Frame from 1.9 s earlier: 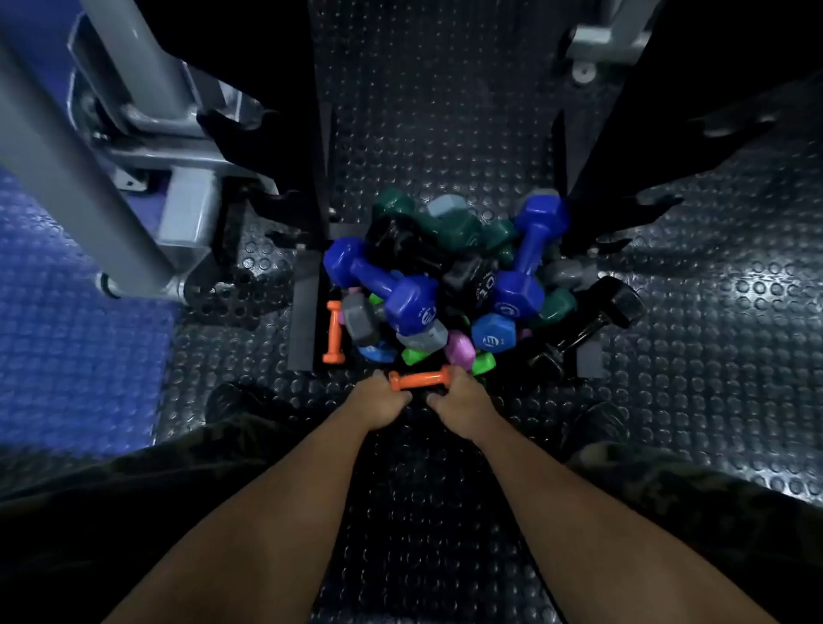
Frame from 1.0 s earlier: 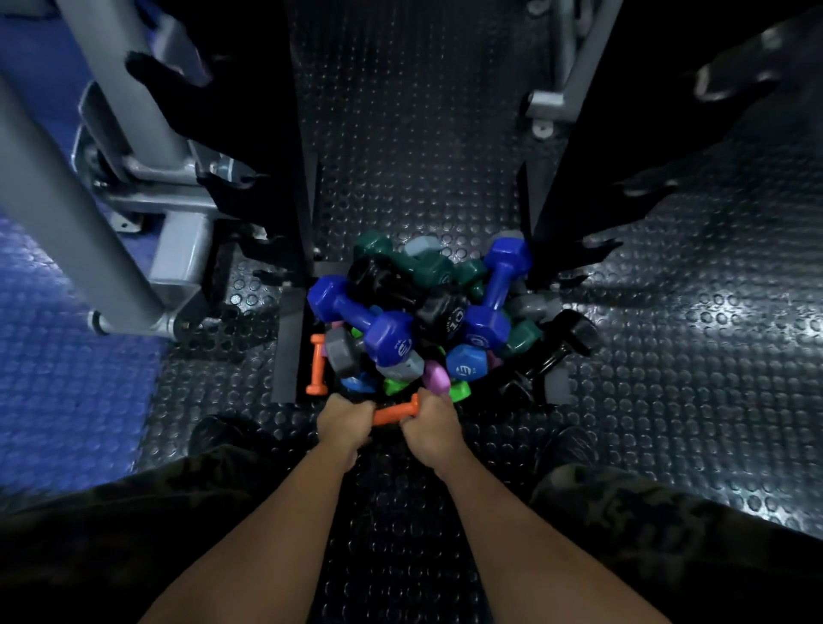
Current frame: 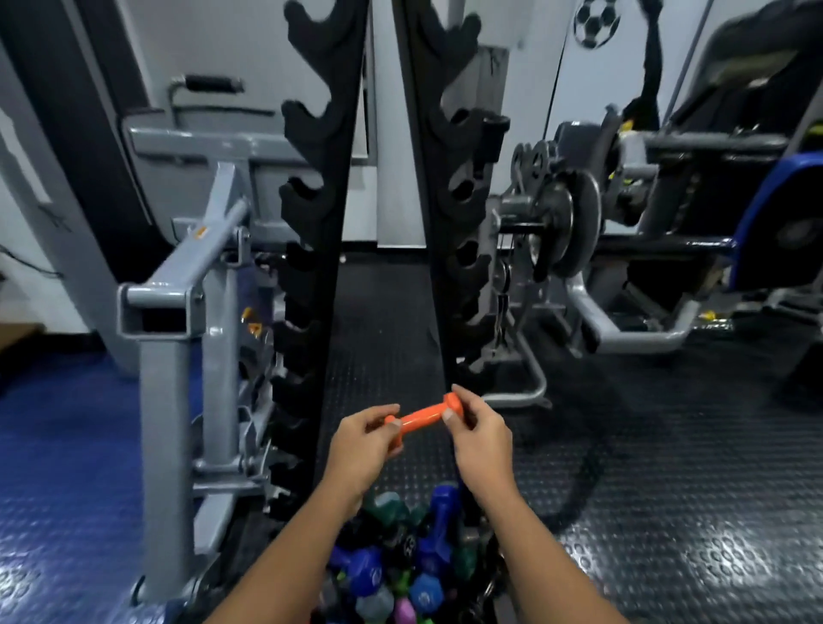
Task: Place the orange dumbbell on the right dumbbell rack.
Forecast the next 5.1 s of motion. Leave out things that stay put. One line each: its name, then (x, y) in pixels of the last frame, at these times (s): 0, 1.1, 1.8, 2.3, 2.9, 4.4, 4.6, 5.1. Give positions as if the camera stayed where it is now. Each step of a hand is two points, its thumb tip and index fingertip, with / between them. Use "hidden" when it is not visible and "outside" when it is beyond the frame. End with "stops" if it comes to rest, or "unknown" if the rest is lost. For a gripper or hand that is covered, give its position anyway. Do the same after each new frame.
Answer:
orange dumbbell: (424, 417) (496, 269) (516, 131) outside (456, 13) (458, 2) stops
left hand: (396, 422)/(400, 410) (458, 266)/(469, 283) (454, 140)/(407, 86) (458, 76)/(399, 13) (458, 68)/(411, 18) (438, 87)/(399, 20) (428, 111)/(399, 60) (388, 328)/(368, 273)
right hand: (448, 409)/(454, 386) (465, 298)/(527, 232) (507, 155)/(543, 87) outside (459, 1)/(452, 0) (462, 55)/outside (465, 88)/(484, 13) (421, 289)/(419, 251)

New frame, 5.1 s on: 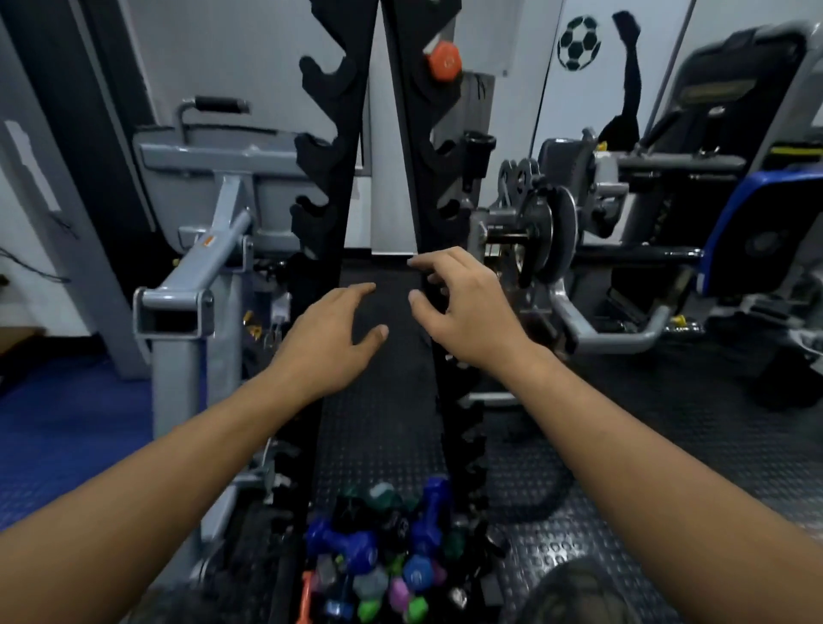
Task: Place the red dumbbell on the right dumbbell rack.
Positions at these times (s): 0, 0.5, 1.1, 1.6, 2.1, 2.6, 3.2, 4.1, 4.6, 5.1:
large royal blue dumbbell: (339, 543) (339, 543) (339, 543) (339, 543) (339, 543) (339, 543) (339, 543) (341, 537) (325, 528) (297, 576)
left hand: (386, 326)/(369, 281) (364, 494)/(350, 458) (333, 529)/(321, 519) (348, 565)/(339, 570) (371, 610)/(362, 611) (359, 607)/(350, 604) (336, 591)/(311, 561) (334, 566)/(326, 552) (313, 516)/(326, 540) (293, 614)/(273, 614)
right hand: (413, 294)/(411, 263) (420, 477)/(416, 462) (381, 512)/(378, 508) (413, 561)/(411, 560) (416, 609)/(418, 603) (403, 619)/(417, 611) (378, 611)/(397, 602) (352, 539)/(371, 559) (308, 537)/(334, 559) (398, 587)/(408, 597)

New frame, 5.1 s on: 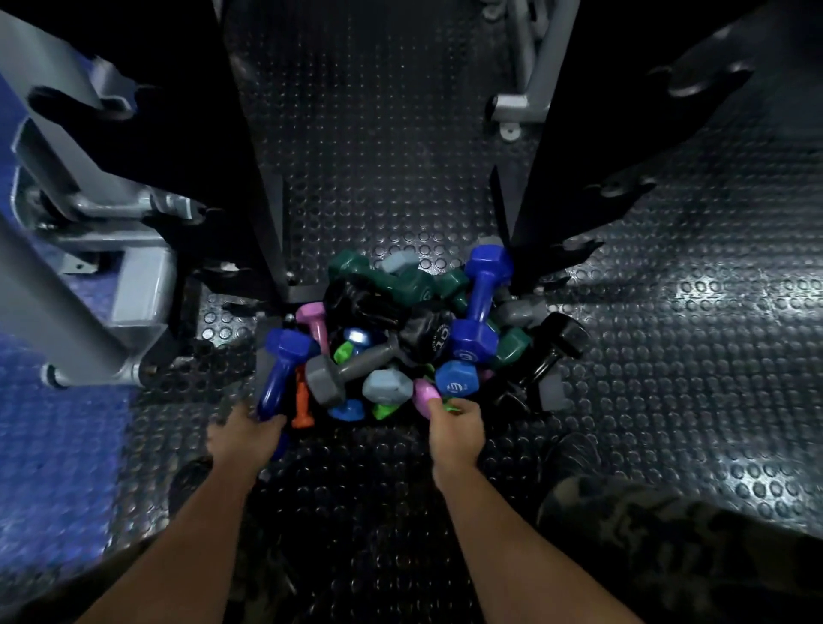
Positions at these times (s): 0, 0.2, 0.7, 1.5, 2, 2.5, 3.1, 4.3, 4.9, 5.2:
large royal blue dumbbell: (276, 387) (266, 403) stops
pink dumbbell: (428, 398) (427, 400) (429, 397) (446, 416) (461, 409) (476, 411) hidden hidden hidden hidden
black dumbbell: (387, 318) (387, 318) (387, 318) (382, 315) (318, 337) stops
dark gray dumbbell: (361, 364) (361, 364) (361, 364) (361, 364) (361, 364) (372, 349) (369, 361) (415, 485) stops
small sky blue dumbbell: (350, 383) (350, 383) (350, 383) (350, 383) (350, 383) (350, 383) (350, 383) (344, 359) (335, 377) (336, 373)
left hand: (282, 423)/(256, 417) (340, 383)/(315, 364) (403, 399)/(375, 346) (467, 311)/(400, 281) (286, 386)/(315, 348) (378, 375)/(362, 341) (363, 394)/(365, 361) (354, 363)/(356, 320) (346, 413)/(345, 377) (352, 405)/(345, 370)
right hand: (427, 398)/(441, 408) (432, 396)/(443, 403) (417, 400)/(432, 408) (445, 437)/(456, 427) (442, 416)/(461, 426) (467, 427)/(489, 412) (406, 369)/(415, 324) (376, 359)/(374, 340) (378, 345)/(380, 321) (376, 341)/(376, 337)

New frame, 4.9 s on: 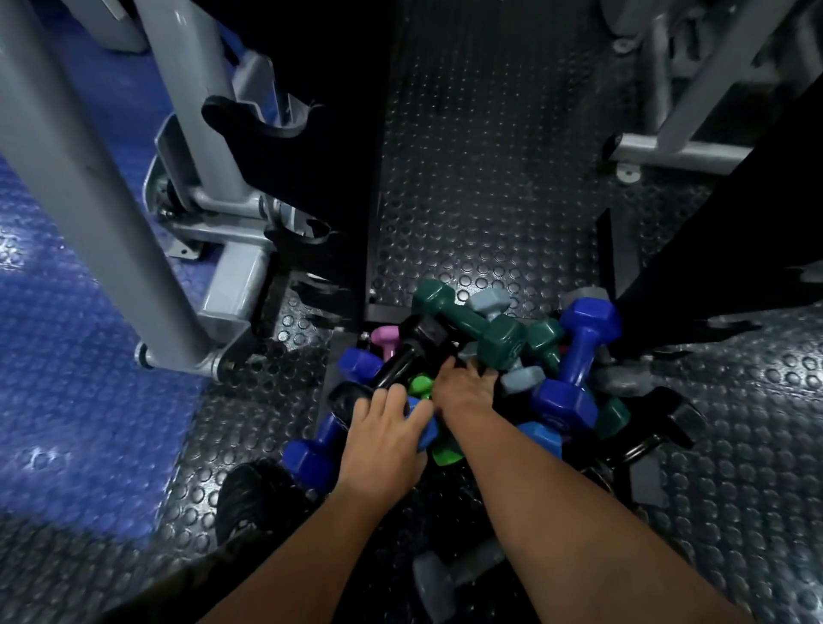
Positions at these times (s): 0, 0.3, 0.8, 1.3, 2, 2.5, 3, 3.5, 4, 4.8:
red dumbbell: hidden hidden (453, 395) (505, 417) (576, 435) outside hidden hidden hidden hidden
small sky blue dumbbell: (419, 425) (419, 418) (420, 412) (466, 413) (432, 458) stops
left hand: (413, 456)/(419, 418) (421, 449)/(421, 409) (421, 431)/(414, 392) (473, 427)/(463, 366) (533, 446)/(530, 392) outside/(780, 459) unknown
right hand: (453, 384)/(457, 357) (451, 379)/(450, 373) (437, 383)/(442, 393) (501, 438)/(504, 433) (607, 476)/(619, 425) outside unknown

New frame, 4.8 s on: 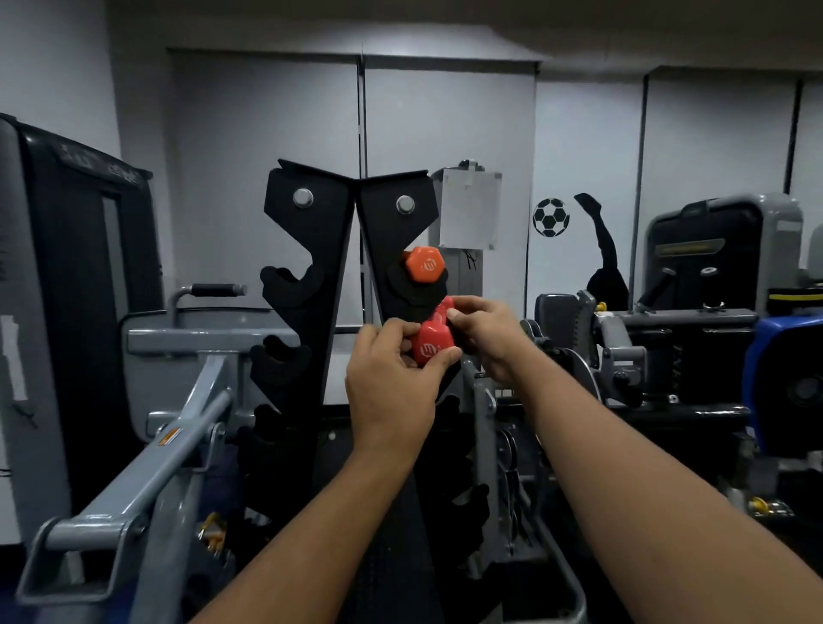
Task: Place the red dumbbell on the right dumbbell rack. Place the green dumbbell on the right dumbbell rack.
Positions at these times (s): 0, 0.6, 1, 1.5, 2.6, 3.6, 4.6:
left hand: (461, 351)/(426, 334) (453, 355)/(422, 345) (416, 380)/(406, 363) (433, 568)/(414, 465) outside outside outside
right hand: (453, 317)/(443, 306) (443, 327)/(430, 321) (476, 324)/(470, 314) (434, 485)/(436, 434) outside outside outside

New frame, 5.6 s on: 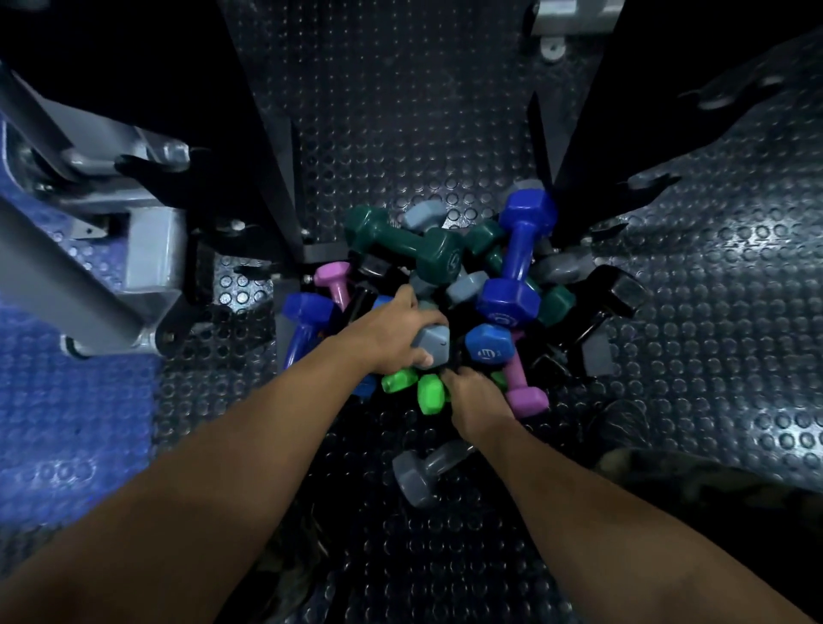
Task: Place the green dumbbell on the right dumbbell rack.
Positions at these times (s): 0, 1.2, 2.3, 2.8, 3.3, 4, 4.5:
bright green dumbbell: (457, 389) (461, 364) hidden hidden hidden hidden hidden
left hand: (430, 361)/(443, 319) (420, 341)/(452, 364) unknown
right hand: (462, 402)/(446, 377) (439, 383)/(457, 352) unknown

